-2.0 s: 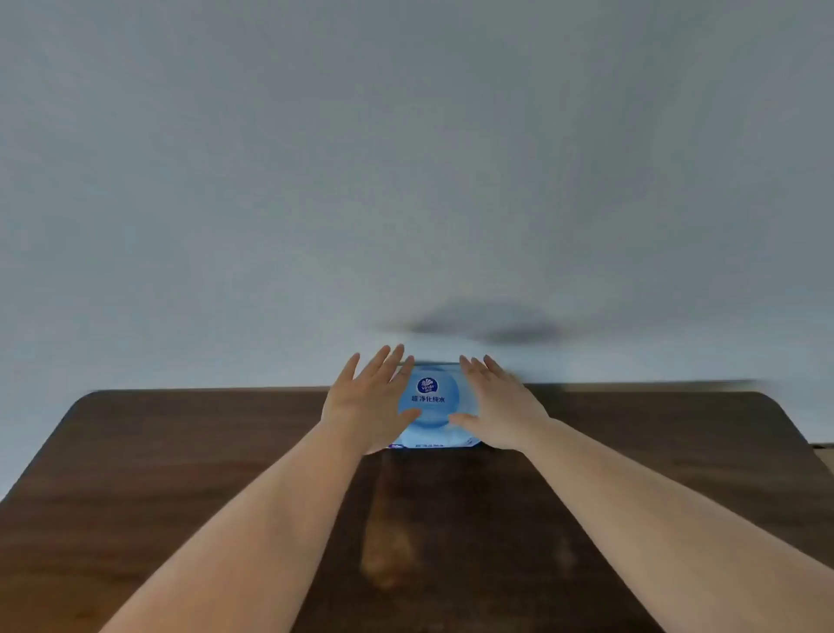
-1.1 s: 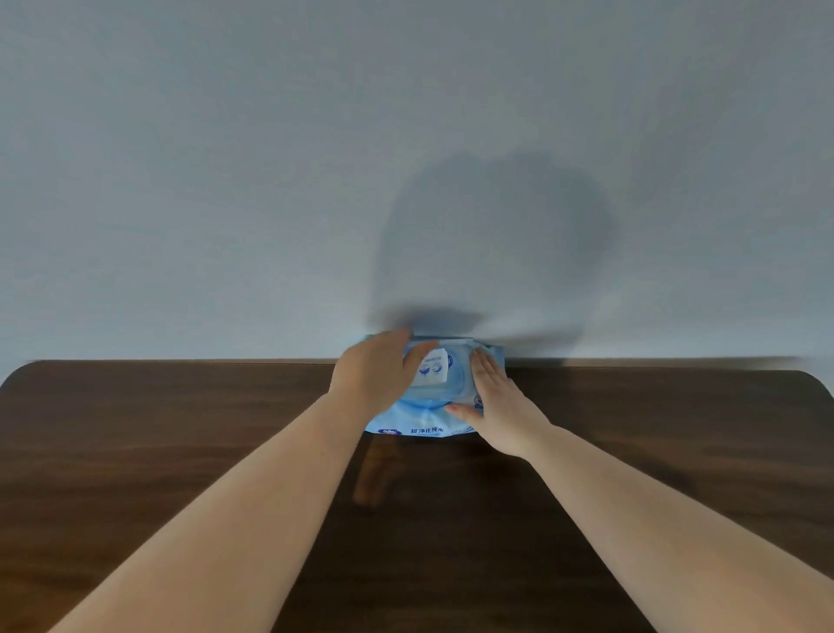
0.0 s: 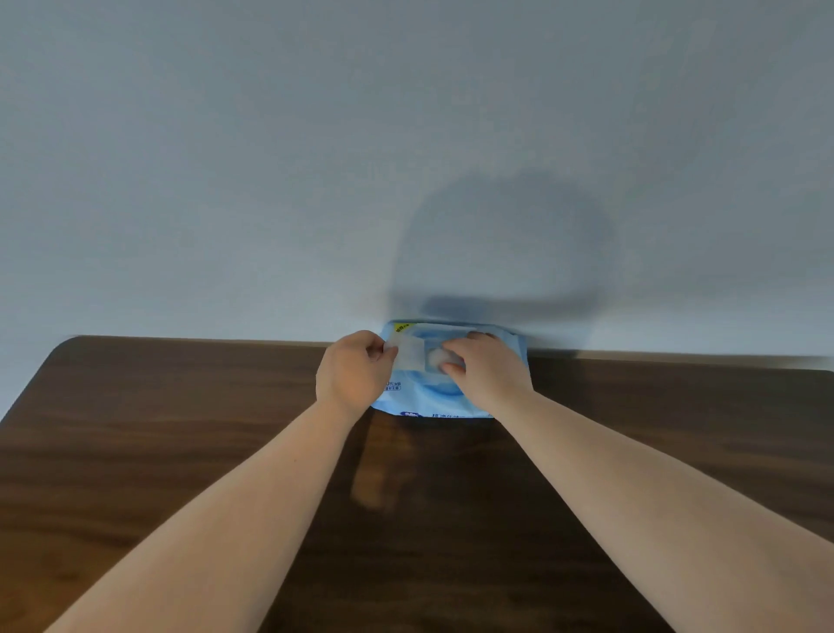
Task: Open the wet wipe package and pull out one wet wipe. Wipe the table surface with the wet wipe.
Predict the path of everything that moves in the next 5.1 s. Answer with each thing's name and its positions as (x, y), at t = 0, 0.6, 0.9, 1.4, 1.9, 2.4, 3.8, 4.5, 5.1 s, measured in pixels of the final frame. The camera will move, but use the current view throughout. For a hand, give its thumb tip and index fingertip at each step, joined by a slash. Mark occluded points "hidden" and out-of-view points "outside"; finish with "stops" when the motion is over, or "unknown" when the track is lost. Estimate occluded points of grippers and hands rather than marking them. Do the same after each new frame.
white wet wipe: (442, 358) (465, 336) (503, 324) (472, 349) (381, 336) (206, 479) (246, 472) (690, 506) outside
left hand: (388, 344)/(383, 357) (380, 339)/(376, 351) (392, 340)/(391, 352) (424, 309)/(415, 341) (280, 399)/(262, 365) (94, 565)/(51, 524) (151, 581)/(104, 515) (535, 539)/(494, 454) (674, 556)/(611, 460)
right hand: (444, 357)/(448, 350) (486, 318)/(489, 328) (538, 308)/(531, 336) (512, 327)/(495, 335) (379, 313)/(381, 315) (187, 503)/(217, 498) (196, 496)/(223, 439) (646, 494)/(671, 456) (827, 522)/outside

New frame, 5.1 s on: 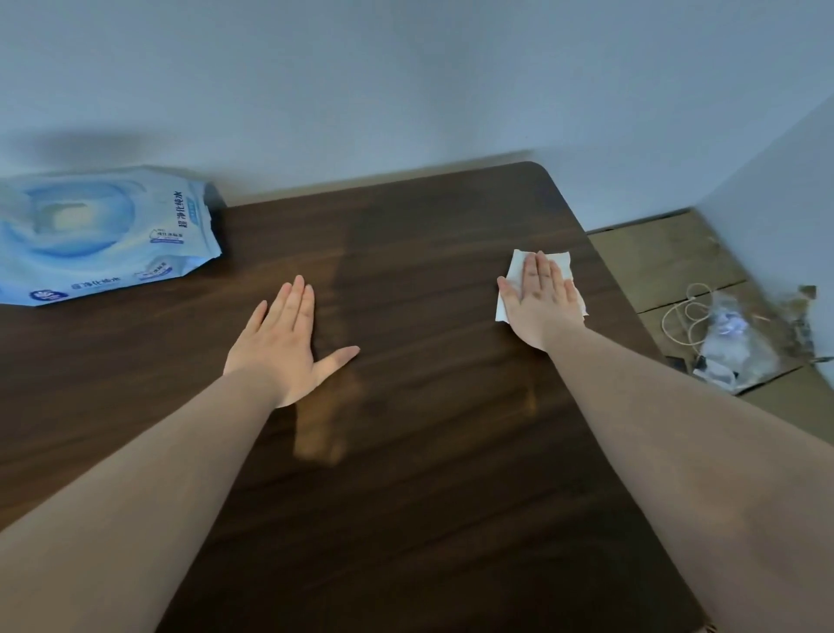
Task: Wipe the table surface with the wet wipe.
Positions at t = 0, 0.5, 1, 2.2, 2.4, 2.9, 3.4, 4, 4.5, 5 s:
white wet wipe: (538, 286) (424, 292) (43, 381) outside outside (264, 300) (510, 275) (565, 323) (340, 402) outside
left hand: (358, 344)/(311, 283) (306, 355)/(267, 297) outside outside outside (89, 423)/(21, 368) (370, 357)/(329, 287) (378, 358)/(331, 297) (102, 521)/(49, 442) outside
right hand: (503, 280)/(532, 254) (383, 293)/(412, 256) outside/(0, 347) outside outside (211, 314)/(237, 265) (473, 270)/(500, 241) (524, 316)/(556, 286) (288, 410)/(324, 353) outside

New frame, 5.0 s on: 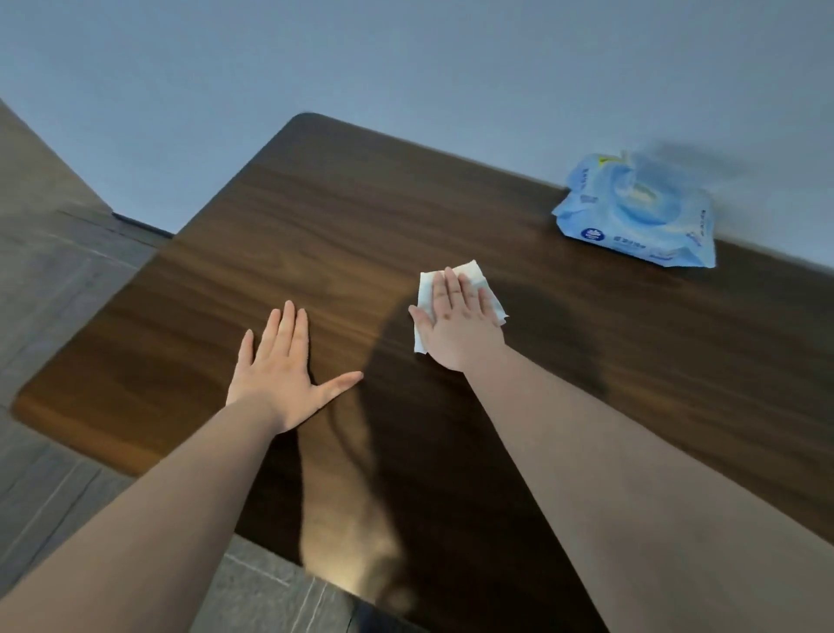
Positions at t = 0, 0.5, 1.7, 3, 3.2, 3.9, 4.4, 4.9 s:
white wet wipe: (456, 304) (320, 251) (804, 419) (700, 374) (588, 332) (334, 268) (289, 287) (476, 350)
left hand: (359, 368)/(300, 306) (350, 365)/(302, 300) (689, 446)/(652, 368) (593, 409)/(554, 335) (450, 388)/(406, 319) (291, 379)/(234, 316) (293, 378)/(236, 316) (397, 397)/(355, 323)
right hand: (416, 305)/(442, 271) (280, 259)/(297, 226) (761, 401)/(789, 375) (661, 361)/(685, 334) (551, 327)/(574, 294) (293, 273)/(314, 239) (244, 296)/(264, 256) (435, 350)/(459, 310)

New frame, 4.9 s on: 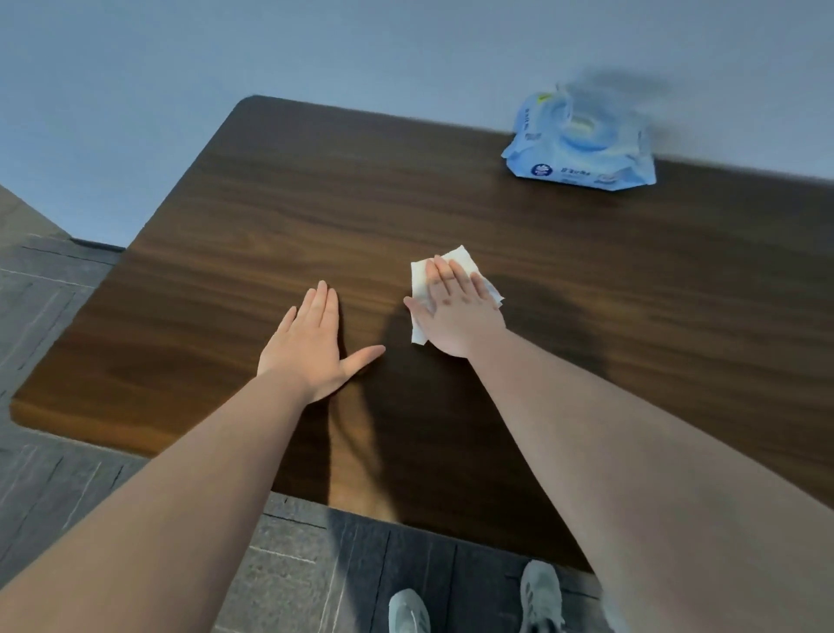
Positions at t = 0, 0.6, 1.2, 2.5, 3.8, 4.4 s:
white wet wipe: (451, 292) (823, 366) outside (358, 279) (637, 352) outside
left hand: (382, 341)/(332, 283) (709, 380)/(663, 295) (797, 407)/(751, 322) (344, 376)/(277, 311) (539, 420)/(496, 335) (817, 505)/(725, 390)
right hand: (412, 297)/(430, 258) (778, 348)/(815, 326) outside (318, 292)/(334, 252) (597, 347)/(617, 312) outside

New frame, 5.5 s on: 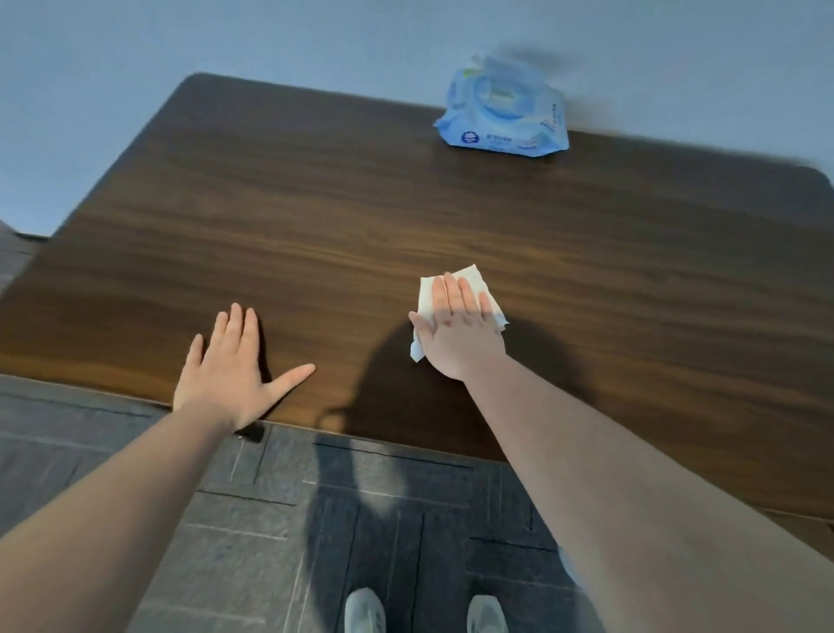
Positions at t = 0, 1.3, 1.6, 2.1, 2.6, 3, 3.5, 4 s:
white wet wipe: (456, 309) (313, 302) (499, 308) (795, 379) outside (704, 390) (383, 324) (178, 313)
left hand: (312, 363)/(247, 304) (244, 367)/(195, 310) (408, 352)/(368, 289) (647, 386)/(607, 304) (668, 395)/(618, 315) (585, 383)/(552, 312) (233, 374)/(174, 310) (167, 384)/(104, 318)
right hand: (416, 312)/(440, 275) (269, 316)/(288, 272) (461, 309)/(480, 273) (755, 360)/(786, 341) (821, 396)/outside (661, 374)/(697, 349) (339, 330)/(367, 290) (125, 331)/(150, 286)

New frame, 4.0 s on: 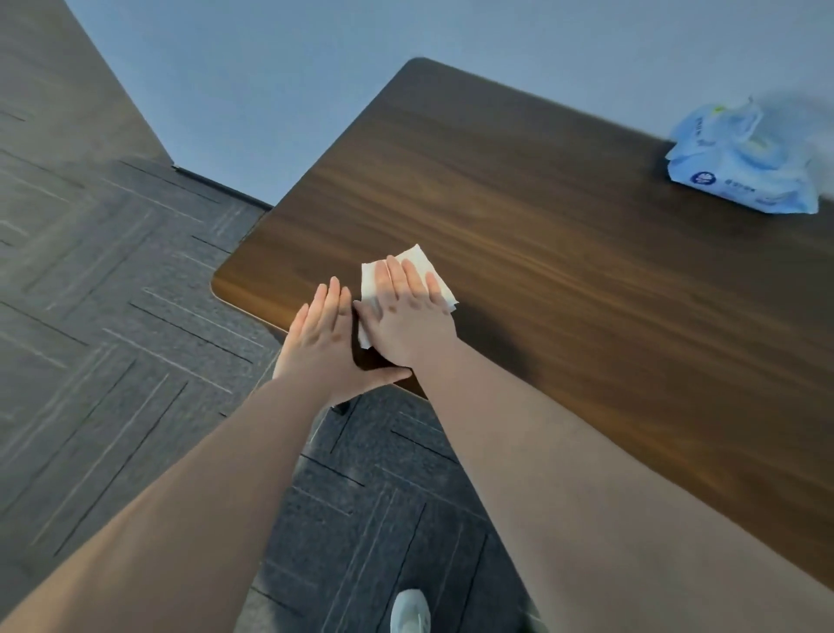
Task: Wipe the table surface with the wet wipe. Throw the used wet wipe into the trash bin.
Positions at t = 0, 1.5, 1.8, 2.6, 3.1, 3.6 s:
white wet wipe: (403, 294) outside outside outside outside outside
left hand: (410, 367)/(343, 282) outside outside outside outside outside
right hand: (361, 300)/(381, 261) outside outside outside outside outside

